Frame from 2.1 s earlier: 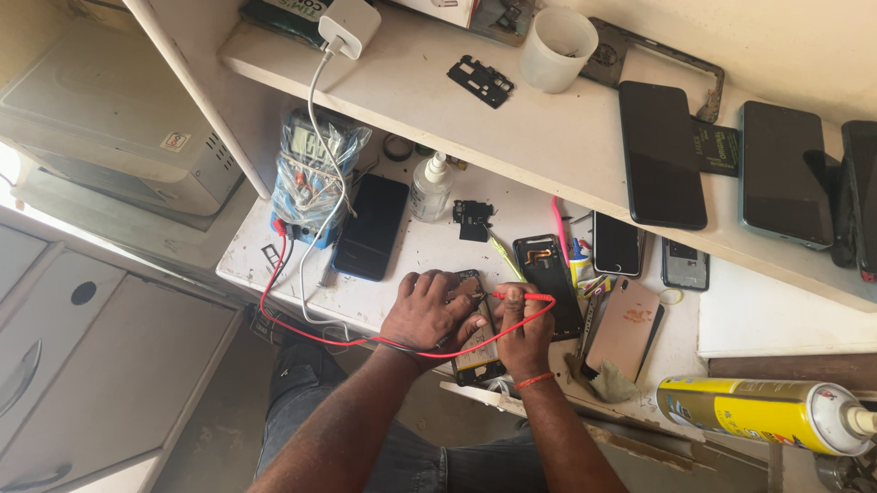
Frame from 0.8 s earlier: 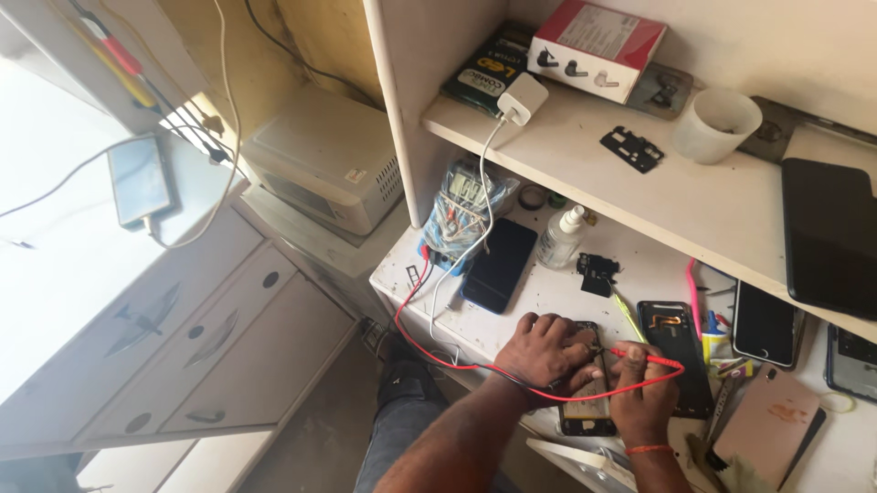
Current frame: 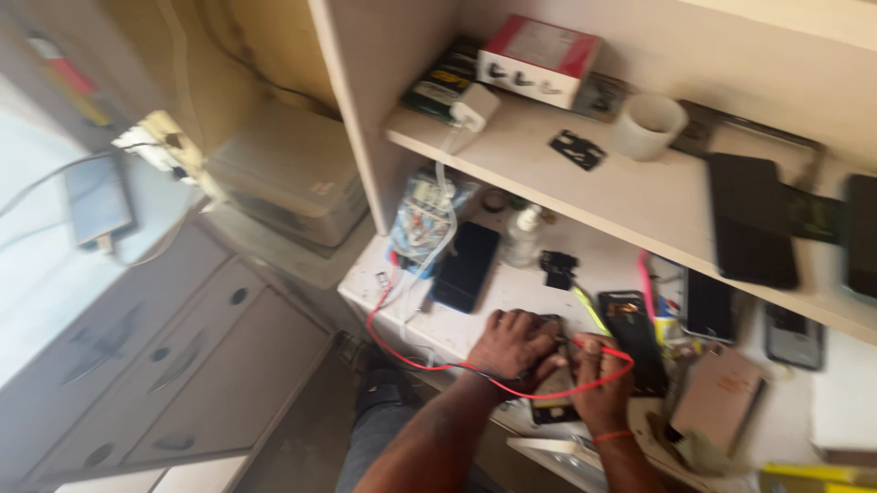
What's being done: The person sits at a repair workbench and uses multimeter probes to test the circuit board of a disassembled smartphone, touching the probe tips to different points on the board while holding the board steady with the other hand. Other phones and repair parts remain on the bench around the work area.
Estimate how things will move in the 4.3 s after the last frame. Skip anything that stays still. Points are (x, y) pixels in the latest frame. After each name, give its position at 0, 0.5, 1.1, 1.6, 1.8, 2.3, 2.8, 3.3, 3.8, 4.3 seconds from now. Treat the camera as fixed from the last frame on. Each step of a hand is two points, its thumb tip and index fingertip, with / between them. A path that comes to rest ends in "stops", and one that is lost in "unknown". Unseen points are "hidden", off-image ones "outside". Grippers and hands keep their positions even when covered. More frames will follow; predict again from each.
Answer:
red multimeter probe: (600, 349) (605, 349) (601, 349) (589, 375) (576, 379) (580, 367) stops
black multimeter probe: (540, 362) (543, 360) (540, 360) (543, 359) (541, 359) (552, 349) stops
beige charging cable: (186, 123) (186, 123) (186, 123) (186, 123) (186, 123) (186, 123) (186, 123) (186, 123) (186, 123) (222, 143)
left hand: (563, 364)/(554, 334) (563, 364)/(553, 337) (563, 365)/(551, 339) (566, 373)/(555, 325) (564, 377)/(548, 331) (564, 379)/(548, 319) (541, 413)/(533, 351) (231, 296)/(266, 290) (103, 251)/(145, 240) (118, 246)/(152, 249)
right hand: (591, 341)/(580, 339) (598, 343)/(583, 342) (592, 341)/(579, 340) (577, 363)/(573, 338) (564, 369)/(560, 345) (566, 363)/(567, 342) stops

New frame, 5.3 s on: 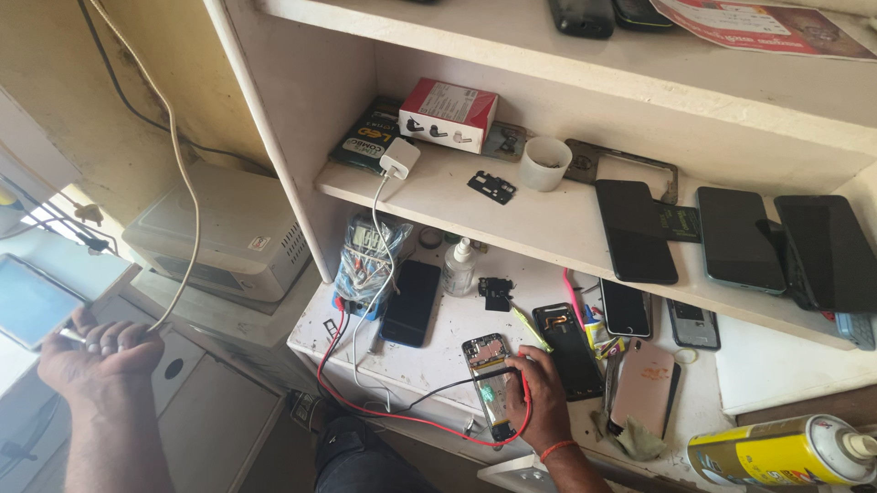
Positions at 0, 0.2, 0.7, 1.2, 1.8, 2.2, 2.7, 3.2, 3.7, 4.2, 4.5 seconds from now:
beige charging cable: (196, 219) (195, 222) (211, 107) stops
left hand: (49, 331)/(78, 306) (47, 341)/(96, 312) (461, 381)/(461, 371) (484, 368)/(482, 362) (279, 340)/(289, 344) outside (72, 336)/(33, 302) (50, 321)/(2, 286) (85, 342)/(37, 296) (29, 262)/outside (79, 274)/outside

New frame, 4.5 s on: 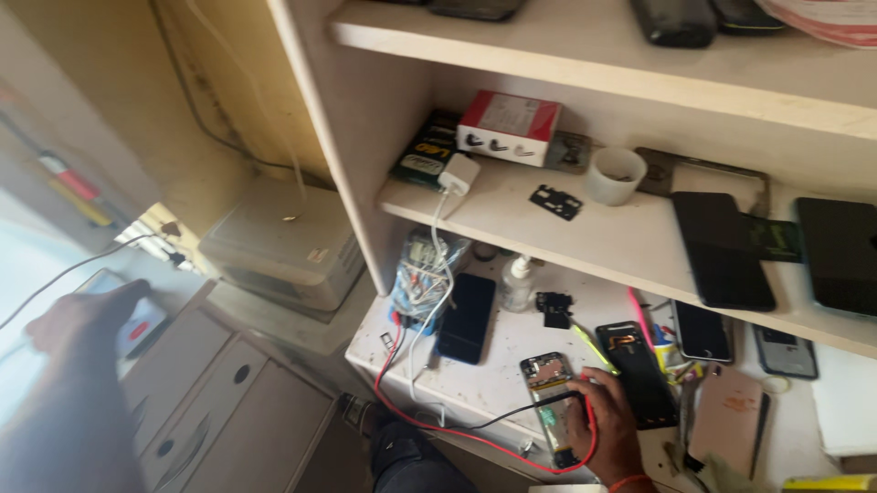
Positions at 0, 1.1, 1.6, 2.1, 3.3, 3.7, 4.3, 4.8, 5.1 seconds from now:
red multimeter probe: (589, 409) (595, 411) (598, 407) (593, 412) (602, 389) (599, 398) (591, 401) (591, 403) (593, 410)
black multimeter probe: (559, 397) (562, 398) (568, 395) (564, 397) (515, 399) (522, 404) (527, 410) (529, 414) (535, 411)
smartphone with lit screen: (126, 312) outside outside hidden hidden hidden hidden hidden hidden
left hand: (165, 288)/(93, 315) outside outside outside (526, 392)/(528, 383) (549, 398)/(537, 381) (559, 399)/(533, 389) stops
right hand: (574, 402)/(573, 384) (575, 394)/(576, 375) (576, 388)/(578, 365) (576, 396)/(578, 376) (612, 402)/(606, 371) (597, 394)/(591, 382) (585, 401)/(583, 374) (585, 404)/(590, 380) (585, 408)/(586, 389)

